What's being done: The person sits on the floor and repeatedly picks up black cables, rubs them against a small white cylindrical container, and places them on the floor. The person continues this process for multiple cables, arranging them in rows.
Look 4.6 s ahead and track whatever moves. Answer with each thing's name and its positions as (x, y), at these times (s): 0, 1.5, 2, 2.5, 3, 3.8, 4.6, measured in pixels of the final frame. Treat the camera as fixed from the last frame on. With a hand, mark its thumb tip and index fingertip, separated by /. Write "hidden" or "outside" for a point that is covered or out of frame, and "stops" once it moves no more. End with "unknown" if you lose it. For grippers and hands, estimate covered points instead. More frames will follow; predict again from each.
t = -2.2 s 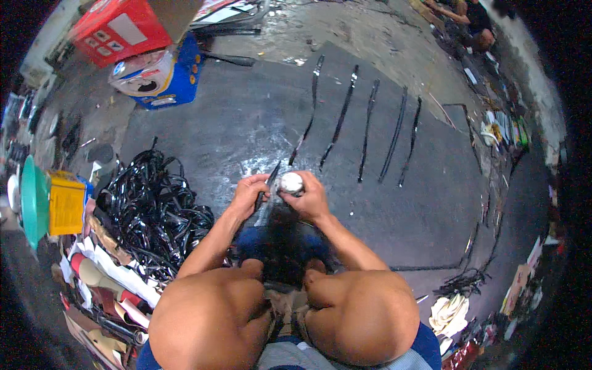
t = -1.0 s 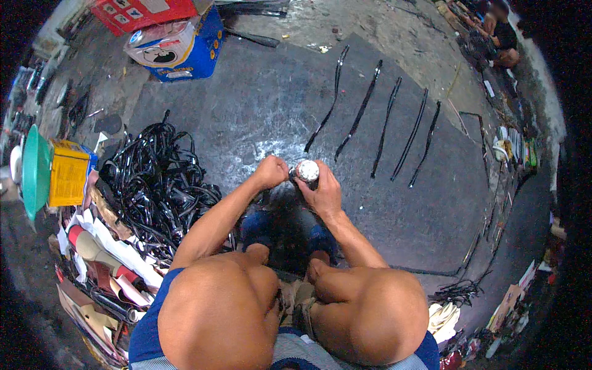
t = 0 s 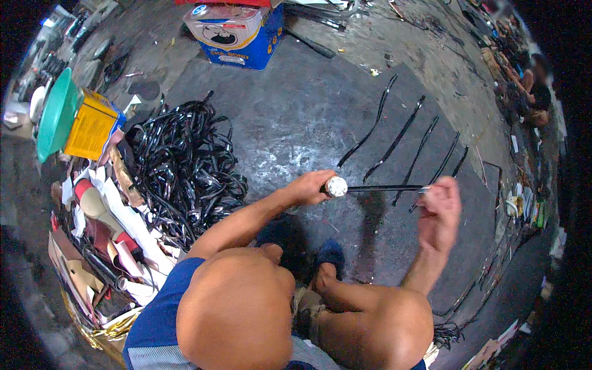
small white-topped cylindrical container: (335, 187) (340, 189) (340, 189) (342, 189) (356, 179) (335, 184) (336, 184)
glossy black cable strip: (384, 188) (355, 99) stops
glossy black cable strip: hidden (281, 188) (288, 217) (292, 176) (307, 189) (313, 182) (385, 194)
left hand: (332, 198)/(336, 182) (270, 188)/(274, 178) (278, 234)/(290, 201) (293, 185)/(297, 181) (310, 197)/(321, 186) (318, 187)/(325, 171) (329, 194)/(334, 173)
right hand: (428, 196)/(437, 181) (279, 202)/(276, 196) (291, 234)/(297, 232) (325, 195)/(347, 177) (335, 186)/(357, 176) (327, 197)/(347, 179) (424, 205)/(428, 198)

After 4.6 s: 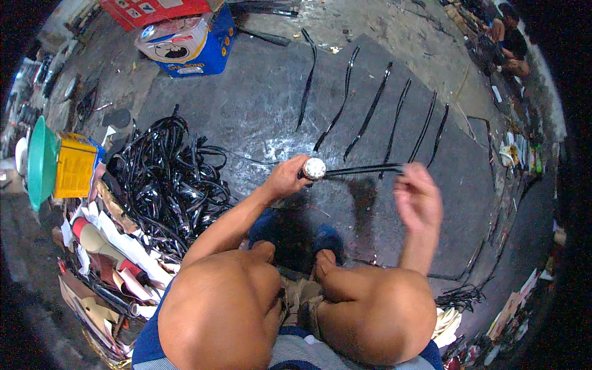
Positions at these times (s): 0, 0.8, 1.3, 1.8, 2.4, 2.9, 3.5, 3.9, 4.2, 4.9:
small white-topped cylindrical container: (314, 169) (308, 169) (308, 169) (337, 159) (352, 169) (313, 170) (313, 169) (306, 168) stops
glossy black cable strip: (363, 169) (507, 157) (456, 170) stops
glossy black cable strip: hidden (262, 161) (274, 163) (291, 172) (308, 174) (301, 174) (348, 172) (410, 181) (481, 138) (446, 160)
glossy black cable strip: hidden hidden hidden hidden hidden hidden hidden hidden (198, 141) (158, 169)
left hand: (310, 181)/(310, 159) (257, 167)/(261, 157) (269, 166)/(270, 164) (290, 176)/(297, 167) (298, 174)/(298, 171) (313, 185)/(316, 155) (312, 183)/(313, 161) (304, 182)/(308, 154) (204, 142)/(187, 134) (149, 159)/(150, 164)
right hand: (407, 172)/(410, 164) (523, 176)/(522, 180) (337, 188)/(351, 169) (326, 164)/(345, 153) (341, 172)/(363, 162) (314, 183)/(326, 162) (378, 176)/(389, 162) (517, 185)/(524, 166) (535, 138)/(539, 137) (408, 201)/(409, 200)

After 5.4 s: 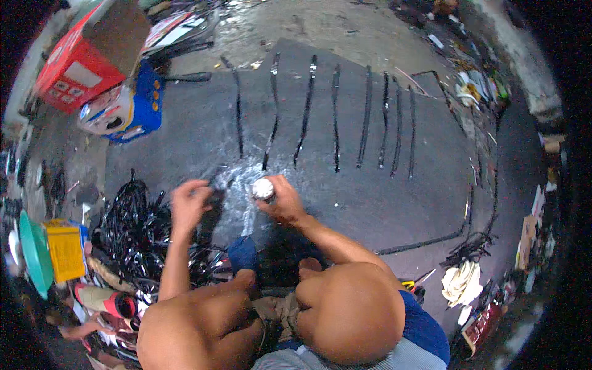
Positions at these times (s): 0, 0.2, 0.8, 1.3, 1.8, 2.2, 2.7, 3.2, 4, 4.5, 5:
small white-topped cylindrical container: (264, 190) (289, 172) (300, 179) (272, 183) (269, 187) (270, 186) (268, 186) (254, 191) (254, 191) (280, 171) (280, 178)
glossy black cable strip: (213, 179) (243, 196) (258, 209) (257, 196) (281, 187) (283, 186) (331, 157) (447, 83) (432, 142) stops
glossy black cable strip: hidden hidden hidden hidden hidden hidden hidden (145, 199) (103, 237) (228, 193) (249, 207)
left hand: (198, 192)/(197, 185) (239, 202)/(239, 192) (247, 217)/(251, 209) (249, 196)/(250, 192) (266, 203)/(259, 183) (267, 200)/(260, 184) (265, 203)/(259, 178) (150, 206)/(140, 194) (109, 230)/(108, 233) (222, 201)/(220, 190) (246, 215)/(252, 203)
right hand: (256, 204)/(263, 179) (273, 180)/(286, 166) (285, 185)/(302, 172) (261, 199)/(274, 175) (278, 191)/(278, 179) (293, 179)/(301, 178) (479, 127)/(469, 109) (494, 95)/(499, 100) (285, 205)/(290, 186) (269, 181)/(285, 165) (264, 193)/(282, 173)

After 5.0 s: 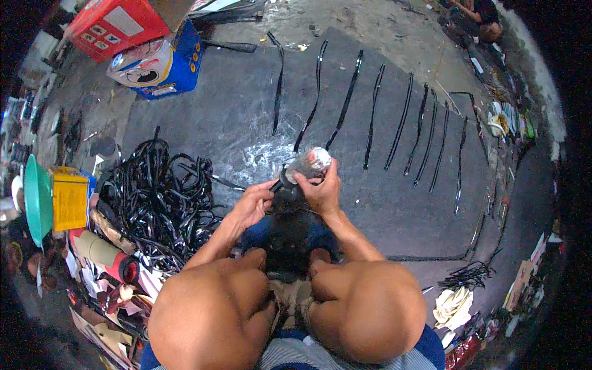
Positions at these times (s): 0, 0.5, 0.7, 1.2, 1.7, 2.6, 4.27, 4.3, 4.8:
small white-topped cylindrical container: (310, 164) (316, 161) (296, 169) (296, 172) (296, 170) (274, 169) (327, 167) (331, 168) (297, 171)
glossy black cable strip: (276, 186) (280, 178) (276, 178) (307, 174) (355, 172) (485, 131) (431, 155) stops
glossy black cable strip: hidden hidden hidden hidden hidden (184, 175) (280, 190) (282, 192) (281, 176)
left hand: (272, 193)/(280, 182) (276, 176)/(278, 176) (278, 178)/(280, 170) (295, 184)/(292, 165) (291, 184)/(288, 164) (187, 179)/(186, 169) (270, 200)/(282, 186) (271, 197)/(280, 187) (278, 178)/(277, 173)
right hand: (295, 175)/(317, 159) (302, 175)/(324, 155) (291, 183)/(305, 159) (305, 178)/(309, 168) (416, 177)/(432, 162) (502, 152)/(501, 155) (315, 173)/(332, 162) (320, 172)/(337, 162) (290, 181)/(303, 160)

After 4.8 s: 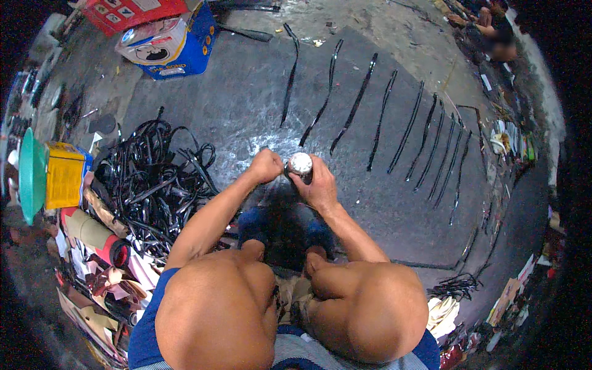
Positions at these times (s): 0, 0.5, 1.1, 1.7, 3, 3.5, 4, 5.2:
small white-topped cylindrical container: (300, 166) (300, 169) (305, 167) (294, 168) (266, 175) (303, 148) (345, 155) (296, 166)
glossy black cable strip: (284, 169) (313, 170) (379, 174) (388, 21) (336, 87) stops
glossy black cable strip: hidden hidden hidden (195, 159) (260, 151) (270, 172) (290, 173) (330, 164)
left hand: (280, 171)/(279, 166) (297, 179)/(299, 159) (302, 178)/(302, 159) (189, 177)/(196, 163) (255, 159)/(256, 160) (270, 173)/(278, 163) (278, 174)/(280, 174) (294, 180)/(294, 157)
right hand: (293, 175)/(309, 155) (308, 170)/(313, 161) (507, 179)/(501, 137) (453, 2)/(459, 6) (281, 183)/(281, 161) (288, 160)/(312, 140) (328, 163)/(349, 150) (371, 160)/(386, 144)

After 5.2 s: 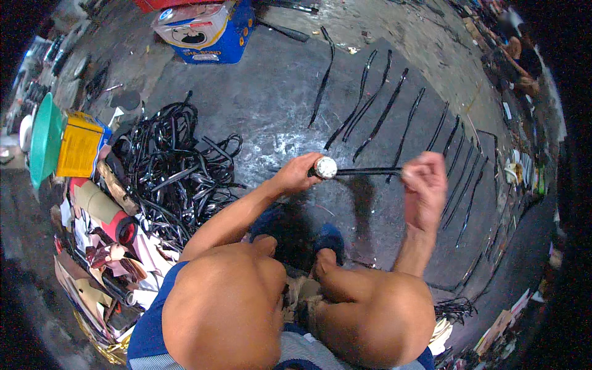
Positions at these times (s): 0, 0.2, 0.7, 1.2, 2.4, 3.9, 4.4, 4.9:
small white-topped cylindrical container: (325, 168) (334, 168) (331, 170) (331, 170) (366, 170) (324, 170) stops
glossy black cable strip: (368, 171) (411, 184) (419, 57) (352, 94) stops
glossy black cable strip: hidden hidden (231, 133) (219, 141) (319, 172) (397, 184) (478, 136) (436, 140)
left hand: (321, 181)/(325, 159) (329, 181)/(334, 161) (235, 133)/(228, 130) (227, 143)/(215, 141) (308, 177)/(316, 170) (325, 182)/(329, 163) (271, 152)/(256, 142) (240, 146)/(234, 146)
right hand: (403, 175)/(419, 161) (483, 199)/(500, 180) (468, 11)/(469, 9) (348, 119)/(352, 118) (358, 172)/(377, 165) (463, 202)/(474, 186) (521, 114)/(525, 114) (452, 153)/(453, 157)

